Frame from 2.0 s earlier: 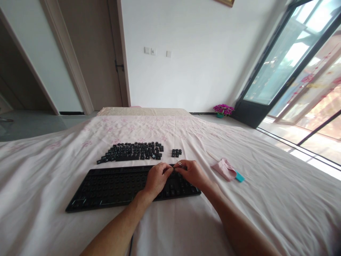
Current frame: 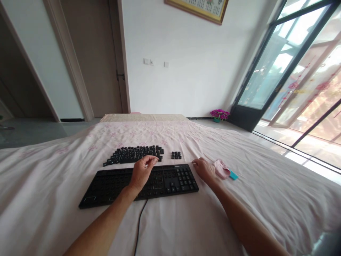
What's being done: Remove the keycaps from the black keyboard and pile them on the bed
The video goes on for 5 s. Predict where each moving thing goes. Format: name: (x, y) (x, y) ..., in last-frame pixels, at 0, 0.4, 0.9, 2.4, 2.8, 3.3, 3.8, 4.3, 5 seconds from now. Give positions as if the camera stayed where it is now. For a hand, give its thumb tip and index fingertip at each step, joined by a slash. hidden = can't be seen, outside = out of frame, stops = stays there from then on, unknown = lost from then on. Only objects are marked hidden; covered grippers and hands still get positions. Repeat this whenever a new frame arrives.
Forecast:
left hand: (155, 160)/(157, 160) (110, 174)/(111, 167) (112, 179)/(113, 171) (114, 179)/(115, 171) (114, 180)/(115, 170) (154, 177)/(158, 174) (167, 180)/(169, 182) (168, 181)/(168, 185) (174, 183)/(171, 185)
right hand: (195, 163)/(194, 164) (198, 170)/(194, 166) (200, 170)/(197, 169) (200, 167)/(198, 167) (200, 164)/(199, 163) (179, 170)/(175, 173) (169, 178)/(167, 184) (167, 177)/(167, 186) (174, 175)/(172, 185)

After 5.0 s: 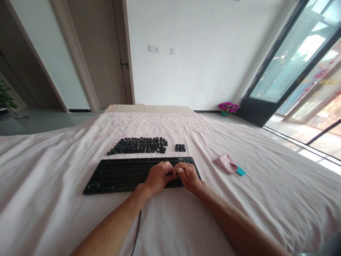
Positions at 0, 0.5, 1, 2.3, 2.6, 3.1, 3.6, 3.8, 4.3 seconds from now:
black keycap: hidden (175, 169) (170, 163) (180, 151) stops
small metal prying tool: hidden (177, 168) (174, 162) hidden hidden (171, 182) hidden hidden hidden
left hand: (177, 175)/(174, 177) (176, 173)/(177, 169) (172, 168)/(170, 155) (171, 170)/(170, 161) (167, 165)/(170, 161) (160, 173)/(166, 173) (160, 175)/(166, 176) (162, 177)/(167, 177) (170, 189)/(170, 188)
right hand: (177, 167)/(176, 177) (182, 165)/(176, 171) (173, 165)/(172, 163) (183, 150)/(183, 150) (185, 145)/(180, 151) (175, 170)/(170, 175) (167, 183)/(164, 191) (172, 180)/(168, 189) (172, 175)/(170, 186)

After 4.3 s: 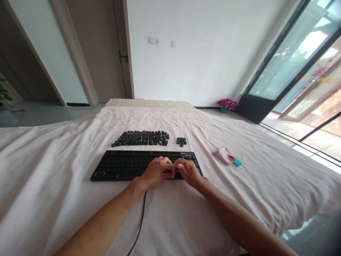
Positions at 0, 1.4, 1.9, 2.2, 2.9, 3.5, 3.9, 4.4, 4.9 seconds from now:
black keycap: hidden (172, 162) (171, 161) (171, 160) (182, 148) (179, 147) stops
small metal prying tool: hidden (177, 162) (176, 160) (176, 159) hidden hidden (184, 158) (181, 161) (178, 169)
left hand: (174, 176)/(173, 175) (173, 163)/(172, 162) (172, 162)/(174, 157) (171, 159)/(171, 155) (172, 163)/(174, 159) (171, 166)/(175, 164) stops
right hand: (177, 163)/(174, 174) (174, 162)/(171, 161) (174, 160)/(171, 158) (174, 160)/(171, 158) (184, 150)/(183, 149) (181, 146)/(180, 146) (186, 138)/(180, 146) (184, 156)/(182, 158) (180, 163)/(178, 170)

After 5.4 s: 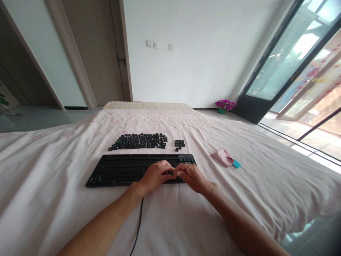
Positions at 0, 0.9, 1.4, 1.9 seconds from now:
black keycap: hidden (176, 168) (174, 166) (182, 149)
left hand: (174, 176)/(175, 176) (175, 174)/(177, 165) (174, 170)/(173, 157) (172, 172)/(176, 163)
right hand: (177, 171)/(175, 179) (185, 163)/(177, 165) (176, 168)/(176, 170) (185, 149)/(184, 148)

